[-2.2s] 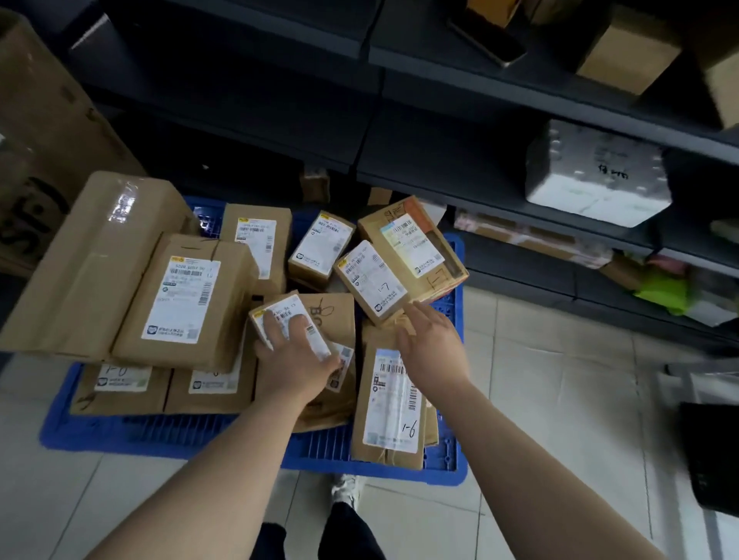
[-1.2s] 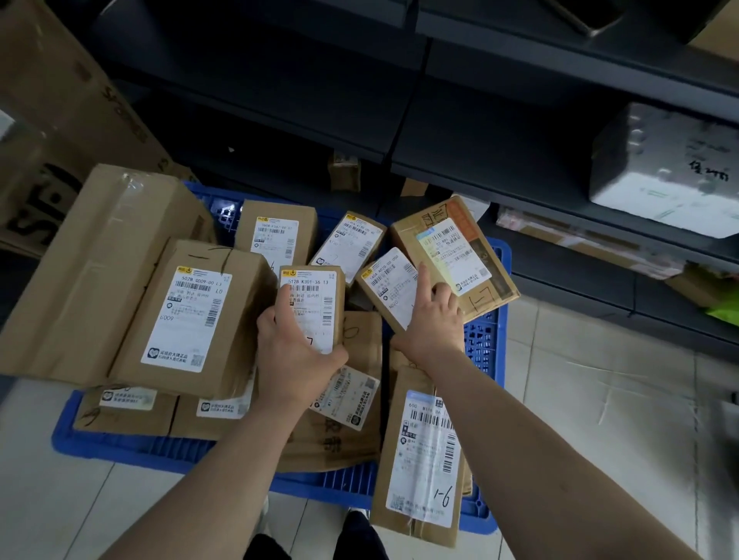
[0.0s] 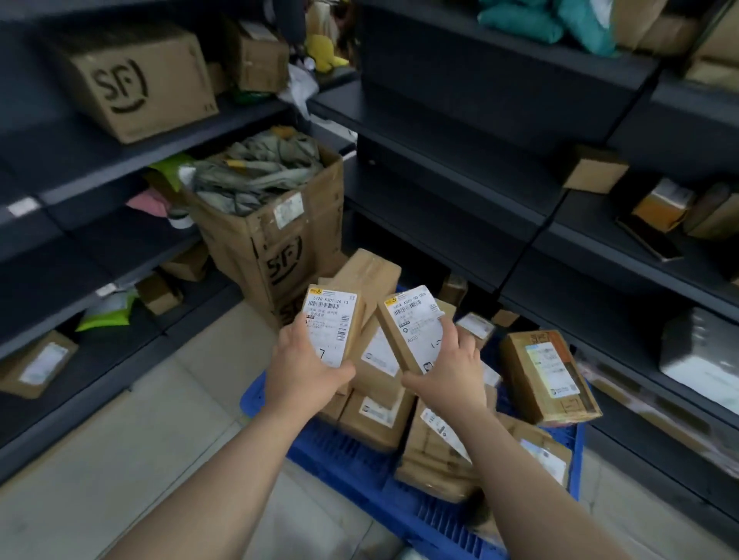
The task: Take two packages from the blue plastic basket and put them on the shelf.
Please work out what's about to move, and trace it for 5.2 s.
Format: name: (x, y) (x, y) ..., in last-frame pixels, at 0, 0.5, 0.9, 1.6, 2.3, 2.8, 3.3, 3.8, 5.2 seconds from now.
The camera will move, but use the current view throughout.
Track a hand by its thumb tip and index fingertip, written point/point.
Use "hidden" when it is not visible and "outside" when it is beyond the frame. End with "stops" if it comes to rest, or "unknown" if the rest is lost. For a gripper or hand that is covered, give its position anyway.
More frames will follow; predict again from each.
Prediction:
small cardboard box with white label: (331, 324) outside outside outside outside outside outside outside hidden
small cardboard box with white label: (415, 330) outside outside outside outside outside outside outside hidden
left hand: (351, 362)/(310, 309) outside outside outside outside outside outside outside (53, 440)/(85, 410)
right hand: (403, 371)/(444, 312) outside/(35, 269) outside outside outside outside outside outside (107, 507)/(160, 471)

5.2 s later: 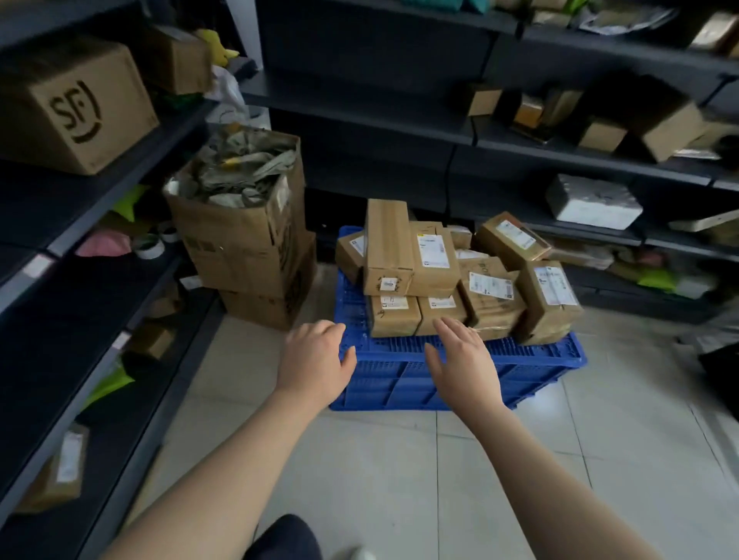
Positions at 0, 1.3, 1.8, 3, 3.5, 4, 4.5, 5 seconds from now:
small cardboard box with white label: (458, 237) (458, 237) (455, 232) (452, 216) (448, 218) (446, 217) (444, 194) (417, 186)
small cardboard box with white label: (471, 255) (471, 255) (471, 255) (471, 255) (465, 257) (463, 253) (474, 217) (448, 182)
left hand: (352, 345)/(341, 331) (449, 213)/(439, 206) (442, 220)/(433, 216) (459, 211)/(447, 204) (455, 212)/(443, 206) (452, 212)/(440, 207) (448, 193)/(440, 184) (415, 180)/(399, 173)
right hand: (429, 343)/(437, 317) (484, 222)/(488, 216) (455, 226)/(464, 222) (464, 225)/(470, 212) (466, 262)/(464, 251) (463, 262)/(466, 248) (468, 219)/(476, 214) (446, 175)/(451, 170)

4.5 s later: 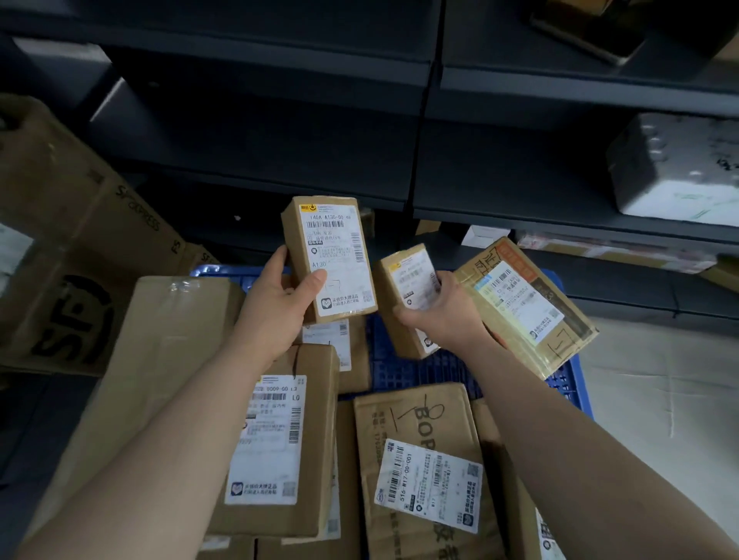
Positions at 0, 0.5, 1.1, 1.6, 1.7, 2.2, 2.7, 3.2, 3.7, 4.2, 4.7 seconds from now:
small cardboard box with white label: (330, 257) (6, 431) hidden hidden hidden hidden hidden hidden hidden hidden hidden
small cardboard box with white label: (412, 300) (178, 377) hidden hidden hidden hidden hidden hidden hidden hidden hidden
left hand: (323, 271)/(308, 241) outside unknown
right hand: (394, 310)/(426, 278) (132, 377)/(236, 285) unknown

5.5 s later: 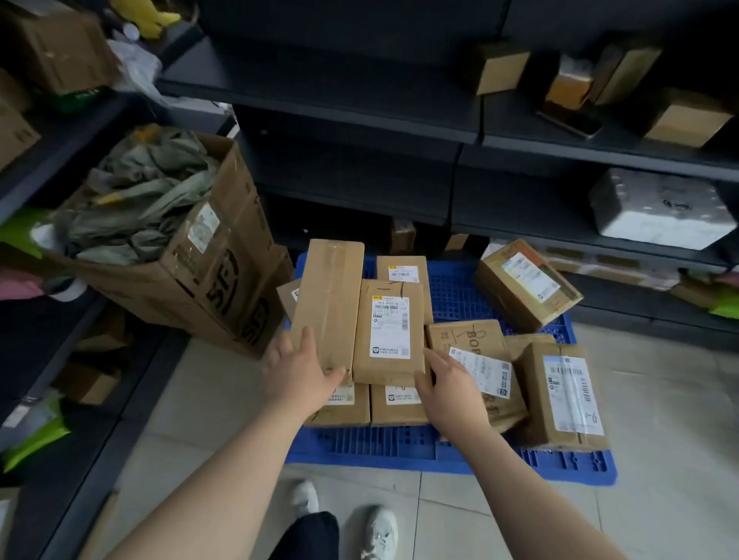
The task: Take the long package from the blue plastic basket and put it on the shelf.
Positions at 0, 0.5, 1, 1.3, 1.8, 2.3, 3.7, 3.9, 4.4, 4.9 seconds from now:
long taped cardboard box: (328, 309) (326, 299) (300, 281) (309, 277) (382, 300) (425, 316) outside outside outside outside
left hand: (344, 362)/(305, 321) (358, 360)/(305, 306) (293, 329)/(261, 289) (310, 354)/(268, 278) (363, 346)/(341, 289) (409, 345)/(382, 305) outside outside outside outside
right hand: (415, 371)/(417, 353) (384, 360)/(385, 334) (355, 331)/(363, 323) (336, 296)/(345, 285) (395, 331)/(421, 302) (458, 334)/(462, 319) outside outside outside outside

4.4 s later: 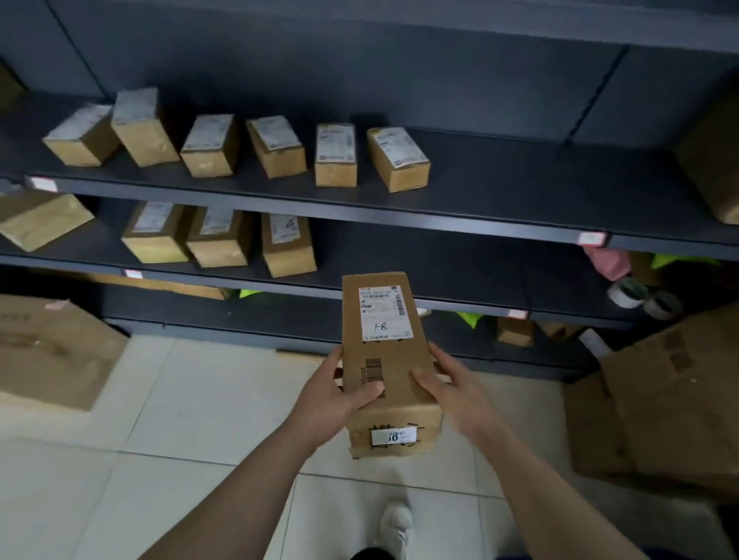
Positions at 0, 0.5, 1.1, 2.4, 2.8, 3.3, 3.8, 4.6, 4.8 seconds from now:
long taped cardboard box: (388, 358) (368, 280) (359, 247) (368, 247) (368, 247) (367, 242) (369, 240) (361, 242) (361, 242)
left hand: (384, 381)/(360, 342) (369, 310)/(355, 282) (367, 267)/(356, 249) (387, 304)/(385, 290) (357, 281)/(355, 259) (359, 273)/(364, 248) (370, 270)/(370, 253) (601, 482)/(603, 455) outside
right hand: (416, 364)/(418, 342) (390, 288)/(392, 281) (382, 250)/(382, 241) (421, 303)/(421, 288) (400, 276)/(398, 261) (403, 264)/(396, 244) (410, 268)/(411, 251) (651, 541)/(666, 512) outside

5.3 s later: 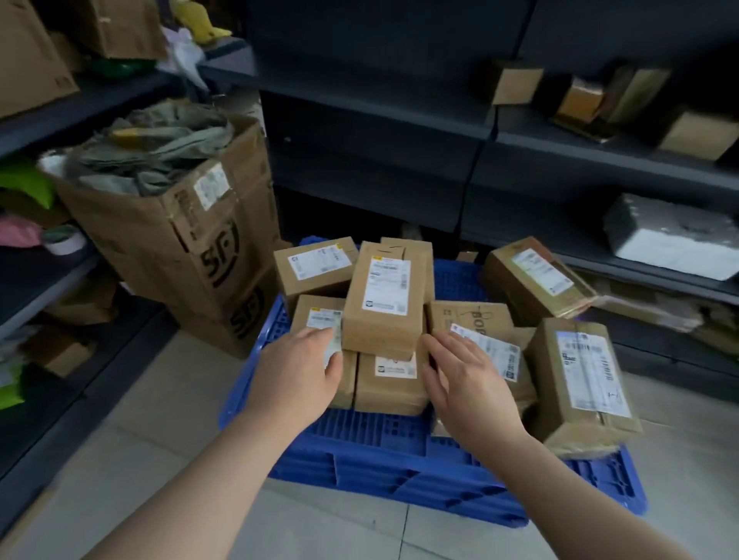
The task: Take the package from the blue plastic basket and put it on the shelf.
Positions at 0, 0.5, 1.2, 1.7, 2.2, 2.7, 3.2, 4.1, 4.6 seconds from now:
medium cardboard box with yellow-cornered label: (387, 296) (382, 297) (372, 259) (112, 165) hidden hidden outside outside outside
left hand: (339, 345)/(335, 322) (361, 305)/(334, 277) (365, 276)/(356, 253) (21, 179)/outside unknown
right hand: (424, 370)/(425, 339) (415, 308)/(423, 289) (407, 265)/(425, 228) (160, 115)/(150, 48) unknown

